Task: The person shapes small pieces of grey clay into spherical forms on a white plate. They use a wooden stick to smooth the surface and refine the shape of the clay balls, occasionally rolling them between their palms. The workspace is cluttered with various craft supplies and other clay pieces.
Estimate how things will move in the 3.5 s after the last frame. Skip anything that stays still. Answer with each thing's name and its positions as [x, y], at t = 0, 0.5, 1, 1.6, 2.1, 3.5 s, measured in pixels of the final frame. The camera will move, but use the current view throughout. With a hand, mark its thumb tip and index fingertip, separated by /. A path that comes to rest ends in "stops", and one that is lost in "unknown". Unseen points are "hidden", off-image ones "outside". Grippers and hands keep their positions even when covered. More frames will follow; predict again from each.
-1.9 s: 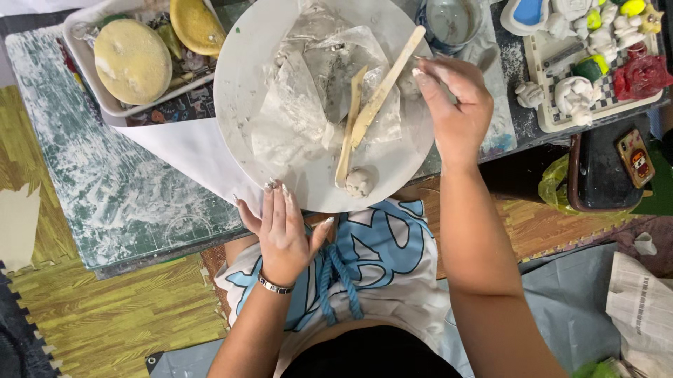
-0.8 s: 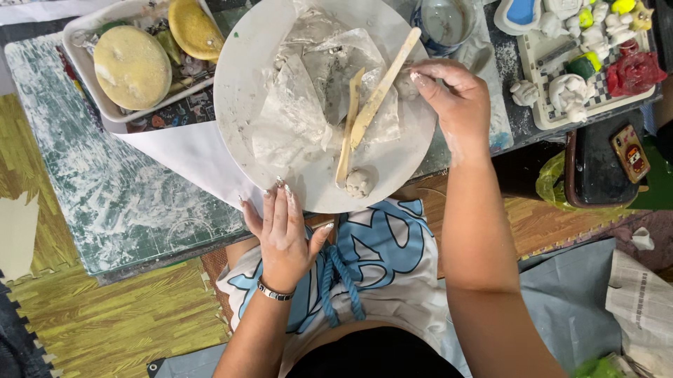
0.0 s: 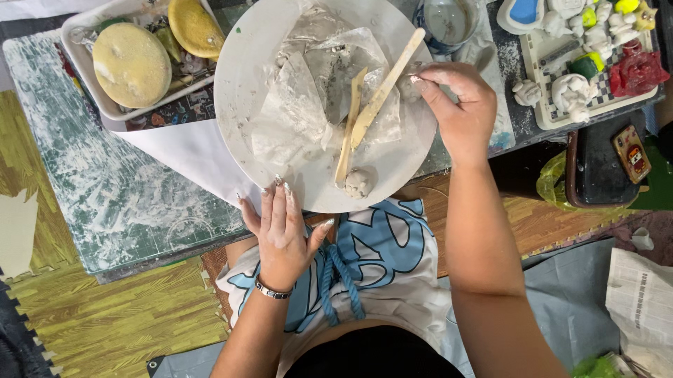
straight wooden modelling knife: [387, 87] [387, 87] [387, 87] [365, 133] [347, 144] [350, 136]
small grey clay ball: [409, 87] [409, 87] [409, 87] [381, 163] [359, 178] [343, 192]
larger grey clay ball: [359, 184] [359, 184] [359, 184] [272, 157] [259, 137] [245, 135]
bent wooden sculpting tool: [349, 126] [349, 126] [349, 126] [318, 124] [313, 119] [304, 117]
plastic bag of grey clay: [324, 89] [324, 89] [324, 89] [334, 81] [342, 82] [333, 89]
left hand: [330, 224]/[288, 190] [329, 223]/[289, 192] [321, 224]/[280, 183] [349, 258]/[315, 210] [364, 221]/[342, 180] [368, 221]/[360, 184]
right hand: [420, 83]/[423, 73] [429, 83]/[431, 68] [435, 80]/[428, 67] [415, 172]/[423, 148] [361, 191]/[364, 173] [361, 212]/[379, 167]

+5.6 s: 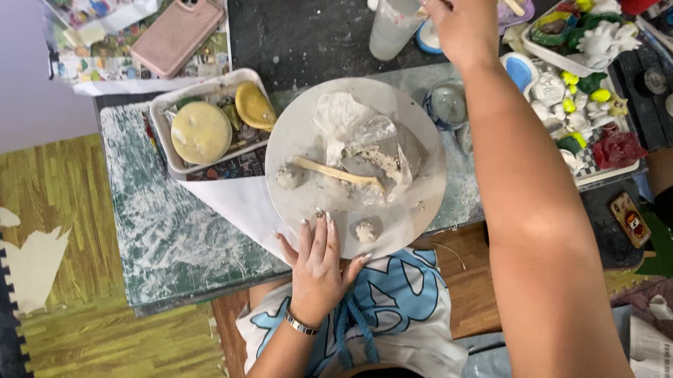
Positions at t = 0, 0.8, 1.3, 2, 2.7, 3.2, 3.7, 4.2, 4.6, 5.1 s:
straight wooden modelling knife: [423, 11] [433, 214] [426, 222] [430, 222] [435, 243] [435, 241] [449, 231] [456, 233] [457, 232] [443, 203]
small grey clay ball: [367, 230] [367, 230] [367, 230] [367, 230] [367, 230] [367, 230] [372, 221] [347, 215] [339, 212] [409, 213]
larger grey clay ball: [290, 175] [290, 175] [290, 175] [290, 175] [290, 175] [290, 175] [304, 163] [310, 135] [314, 130] [319, 207]
bent wooden sculpting tool: [339, 173] [339, 173] [339, 173] [339, 173] [339, 173] [339, 173] [347, 167] [347, 156] [349, 154] [354, 183]
plastic bag of grey clay: [368, 145] [368, 145] [368, 145] [368, 145] [368, 145] [368, 145] [386, 157] [385, 158] [383, 159] [368, 156]
left hand: [364, 255]/[328, 217] [375, 249]/[351, 209] [374, 248]/[348, 210] [375, 249]/[348, 210] [388, 264]/[349, 217] [388, 261]/[353, 216] [381, 257]/[347, 206] [355, 229]/[329, 191] [327, 223]/[312, 187] [393, 290]/[369, 244]
right hand: [431, 2]/[441, 1] [465, 197]/[458, 200] [454, 207]/[449, 207] [457, 207]/[453, 207] [466, 238]/[462, 237] [467, 239]/[463, 234] [480, 227]/[471, 229] [488, 237]/[478, 233] [488, 247]/[478, 239] [413, 230]/[438, 229]

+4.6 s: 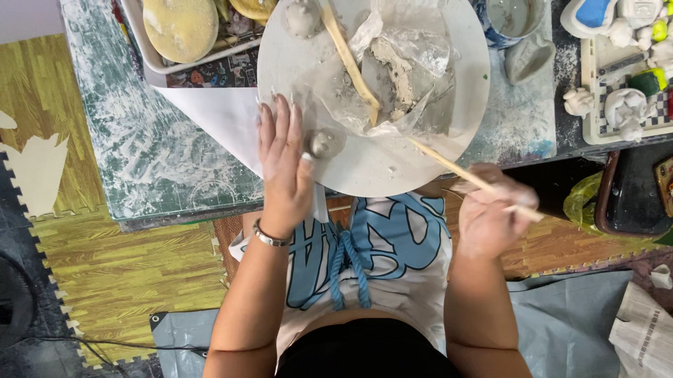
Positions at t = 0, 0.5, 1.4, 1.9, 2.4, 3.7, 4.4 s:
straight wooden modelling knife: [473, 178] [463, 140] [487, 102] [510, 98] hidden [511, 164] [540, 175]
small grey clay ball: [325, 142] [416, 151] [451, 119] stops
larger grey clay ball: [302, 19] [305, 133] [341, 167] stops
bent wooden sculpting tool: [350, 63] [354, 105] [366, 113] stops
plastic bag of grey clay: [394, 69] [376, 64] [372, 64] [401, 51] stops
left hand: [312, 154]/[297, 105] [385, 236]/[364, 183] [402, 232]/[403, 192] [399, 232]/[404, 193] [405, 236]/[407, 191] [404, 230]/[410, 190] [402, 230]/[410, 192]
right hand: [507, 201]/[498, 189] [419, 172]/[450, 173] [448, 117]/[485, 120] [499, 118]/[502, 116] outside [555, 183]/[546, 177] [588, 194]/[578, 188]

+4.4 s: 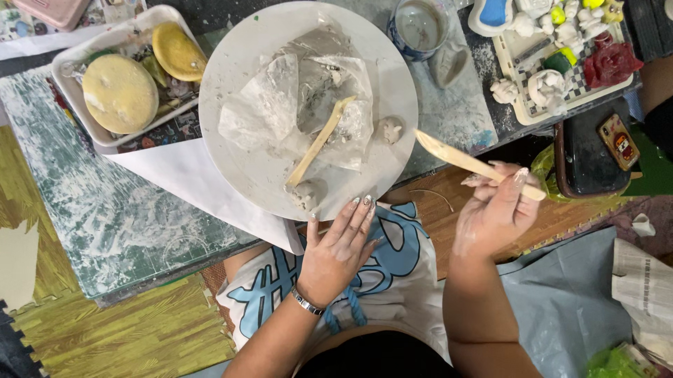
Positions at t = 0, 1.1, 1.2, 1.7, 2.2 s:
straight wooden modelling knife: [478, 167] [360, 225] [366, 222] [372, 219] [375, 223]
left hand: [374, 242]/[371, 206] [306, 226]/[282, 194] [306, 224]/[285, 192] [314, 223]/[295, 194] [315, 222]/[294, 193]
right hand: [521, 176]/[512, 172] [390, 246]/[378, 233] [396, 233]/[389, 224] [404, 225]/[398, 220] [409, 224]/[401, 221]

